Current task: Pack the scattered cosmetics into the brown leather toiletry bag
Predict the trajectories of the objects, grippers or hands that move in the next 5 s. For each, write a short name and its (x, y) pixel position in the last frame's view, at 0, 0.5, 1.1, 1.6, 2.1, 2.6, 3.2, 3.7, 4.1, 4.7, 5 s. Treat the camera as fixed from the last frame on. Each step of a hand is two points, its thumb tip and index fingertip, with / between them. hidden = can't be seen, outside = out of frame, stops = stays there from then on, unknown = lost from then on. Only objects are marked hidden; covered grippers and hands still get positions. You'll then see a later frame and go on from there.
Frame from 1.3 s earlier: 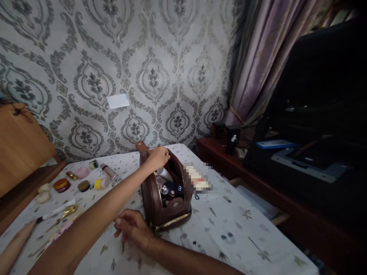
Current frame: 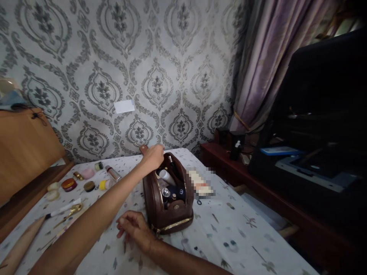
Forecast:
white tube with black cap: (64, 209) (64, 209) (65, 206) (74, 194) (108, 214) (105, 216) (107, 216) (105, 216) (105, 215) (111, 188) (154, 169)
left hand: (161, 152)/(165, 153) (117, 181)/(124, 179) (52, 214)/(56, 213) (64, 203)/(66, 204) (98, 215)/(101, 213) (92, 208)/(99, 210) (93, 210)/(97, 210) (93, 208)/(93, 211) (92, 209)/(91, 210) (96, 184)/(96, 181) (142, 162)/(142, 159)
right hand: (119, 220)/(118, 225) (115, 218)/(115, 225) (114, 218)/(113, 226) (114, 219)/(113, 225) (117, 215)/(119, 218) (116, 217)/(116, 215) (116, 219)/(120, 213) (116, 221)/(119, 216) (116, 220)/(119, 217) stops

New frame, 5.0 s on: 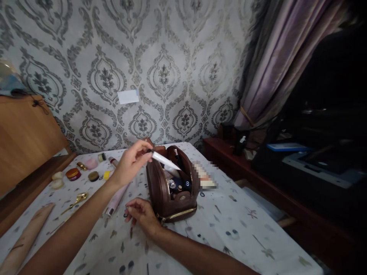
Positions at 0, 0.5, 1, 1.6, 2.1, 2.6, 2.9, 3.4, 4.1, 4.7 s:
white tube with black cap: (165, 160) (181, 161) (180, 168) stops
left hand: (152, 153)/(152, 151) (175, 153)/(178, 152) (178, 163)/(180, 159) (178, 166)/(185, 168) (179, 166)/(185, 165) (181, 162)/(182, 163) (181, 164)/(183, 163) (150, 165)/(160, 167) (70, 198)/(77, 198) (70, 215)/(69, 216)
right hand: (125, 207)/(127, 207) (126, 207)/(126, 209) (126, 208)/(126, 209) (126, 209)/(125, 210) (125, 209)/(125, 210) (125, 209)/(126, 211) (125, 210)/(125, 211) (123, 209)/(125, 215) (119, 211)/(121, 211) (120, 210)/(121, 211)

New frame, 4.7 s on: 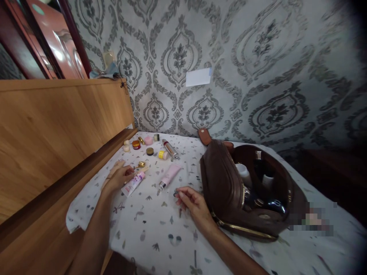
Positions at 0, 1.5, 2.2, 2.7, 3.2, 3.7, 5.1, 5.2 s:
beige tube with silver cap: (138, 171) (148, 180) (172, 187) (171, 188) (167, 182) (174, 164) (257, 160) (259, 161)
left hand: (136, 175)/(135, 175) (143, 182)/(145, 184) (164, 191)/(163, 186) (161, 188)/(160, 186) (159, 173)/(154, 169) (167, 156)/(164, 153) (251, 145)/(257, 142) (253, 146)/(259, 143)
right hand: (178, 192)/(176, 192) (178, 192)/(176, 192) (178, 192)/(174, 192) (181, 190)/(177, 192) (183, 194)/(178, 194) (191, 212)/(188, 218) (278, 174)/(271, 174) (279, 172)/(274, 173)

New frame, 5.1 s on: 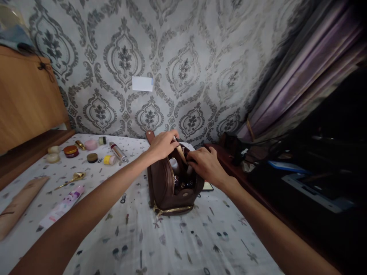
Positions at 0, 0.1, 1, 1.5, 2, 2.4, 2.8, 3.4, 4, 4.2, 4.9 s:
beige tube with silver cap: (181, 153) (182, 153) (184, 168) (185, 166) (184, 167) (184, 168) (185, 163) stops
left hand: (177, 142)/(180, 140) (178, 143)/(181, 140) (181, 159)/(186, 159) (182, 161)/(188, 159) (181, 163)/(186, 159) (181, 162)/(187, 158) (178, 153)/(183, 153) (156, 160)/(160, 160) (118, 175)/(118, 175) (116, 175)/(116, 175) (116, 184)/(118, 174)
right hand: (191, 161)/(188, 162) (191, 160)/(189, 161) (189, 163)/(186, 161) (189, 164)/(186, 163) (201, 160)/(195, 161) (205, 168)/(198, 168) (189, 194)/(182, 194) (130, 246)/(133, 248) (117, 206)/(113, 204) (123, 202)/(117, 200) (123, 203)/(116, 201)

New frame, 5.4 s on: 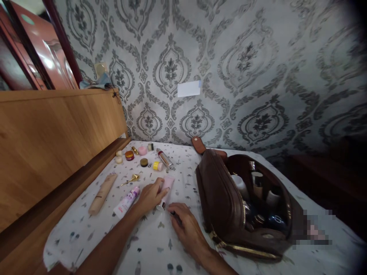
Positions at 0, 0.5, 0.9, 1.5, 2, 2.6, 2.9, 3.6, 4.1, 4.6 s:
pale green jar with dark lid: (151, 147) (151, 147) (151, 147) (151, 147) (153, 147) (155, 155) stops
round pink jar: (143, 150) (143, 150) (143, 150) (143, 150) (144, 149) (145, 147) (146, 146) (153, 160) (164, 181) (179, 208)
left hand: (167, 189)/(166, 185) (166, 188)/(165, 186) (160, 183)/(160, 179) (141, 151)/(142, 149) (156, 148)/(155, 144) (156, 157)/(154, 153) (151, 149)/(151, 146) unknown
right hand: (174, 217)/(167, 213) (172, 216)/(166, 214) (160, 228)/(153, 226) (140, 234)/(134, 237) (179, 153)/(174, 152) (192, 140)/(183, 140) (192, 140)/(192, 131) (138, 226)/(141, 232) (174, 191)/(164, 190) (187, 214)/(182, 211)

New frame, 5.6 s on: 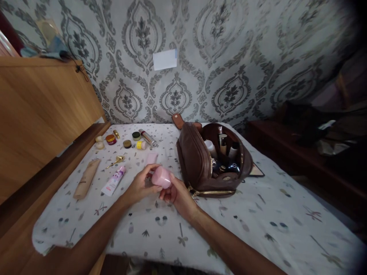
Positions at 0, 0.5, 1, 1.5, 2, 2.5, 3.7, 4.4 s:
round pink jar: (162, 177) (159, 179) (161, 178) (158, 179) (161, 181) (161, 181) (165, 177) (173, 173)
left hand: (162, 186)/(160, 168) (162, 188)/(158, 169) (162, 187)/(160, 168) (161, 186)/(159, 168) (162, 186)/(163, 171) (161, 187)/(162, 171) (163, 187)/(158, 166) (146, 175)/(152, 165)
right hand: (170, 173)/(160, 182) (170, 174)/(161, 182) (166, 177)/(162, 176) (169, 175)/(160, 180) (165, 185)/(162, 174) (166, 184)/(162, 174) (174, 175)/(164, 175) (179, 166)/(170, 172)

